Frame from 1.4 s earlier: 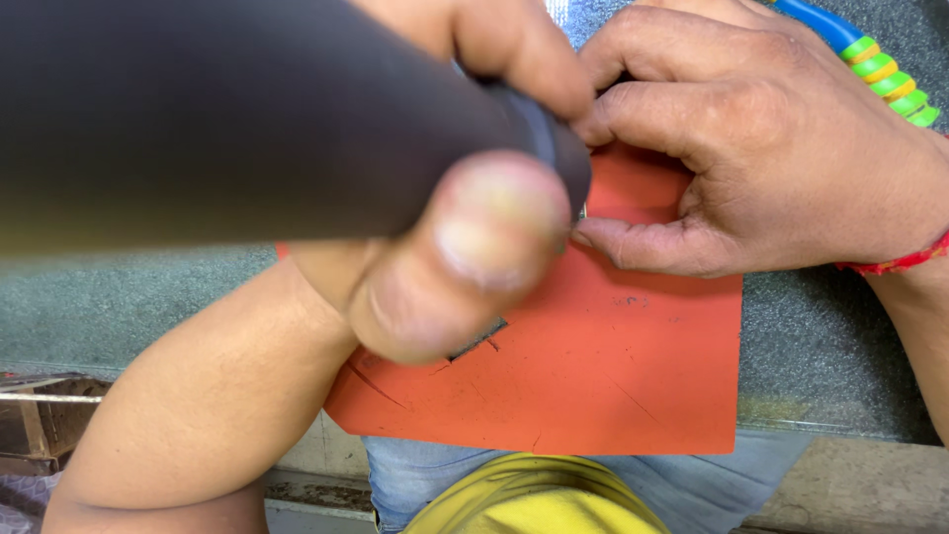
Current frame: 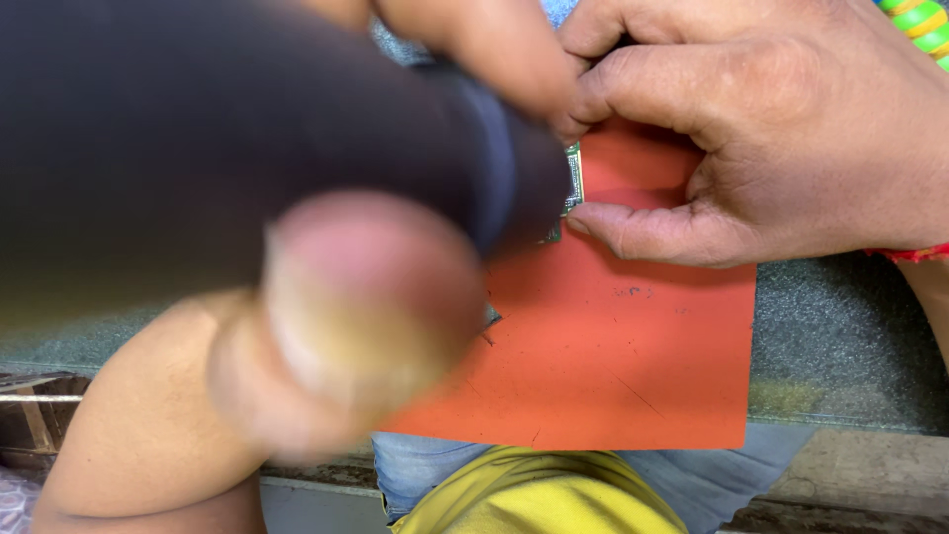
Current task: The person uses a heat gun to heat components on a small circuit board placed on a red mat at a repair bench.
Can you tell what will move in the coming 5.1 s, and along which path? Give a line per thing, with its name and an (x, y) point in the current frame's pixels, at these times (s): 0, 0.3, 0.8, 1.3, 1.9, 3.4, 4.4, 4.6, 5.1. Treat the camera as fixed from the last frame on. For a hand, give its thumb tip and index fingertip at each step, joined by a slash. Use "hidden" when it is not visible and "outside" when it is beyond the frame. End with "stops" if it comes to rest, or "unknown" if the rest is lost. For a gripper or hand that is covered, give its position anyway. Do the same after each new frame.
black heat gun with hose: (282, 148) (303, 187) (288, 113) (174, 108) (248, 134) (322, 397) (287, 409) (281, 449) (284, 424)
left hand: (518, 216)/(495, 158) (500, 199)/(487, 137) (434, 221)/(468, 147) (302, 206)/(463, 103) (365, 213)/(437, 116) unknown
right hand: (599, 215)/(586, 124) (603, 210)/(573, 118) (592, 206)/(575, 124) (576, 227)/(555, 149) (552, 226)/(533, 144) (591, 371)/(605, 288) (594, 343)/(587, 278) (602, 354)/(595, 292) (612, 385)/(606, 334)

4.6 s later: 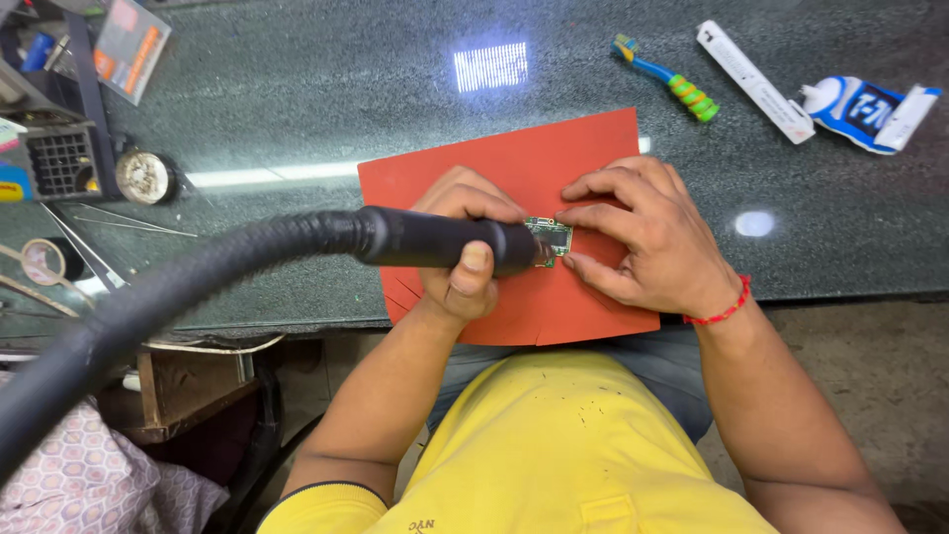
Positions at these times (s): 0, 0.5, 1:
black heat gun with hose: (452, 242) (449, 239) (464, 266)
left hand: (481, 246)/(503, 213) (462, 248)/(491, 212) (493, 277)/(512, 233)
right hand: (574, 260)/(568, 220) (581, 276)/(575, 241) (572, 276)/(578, 241)

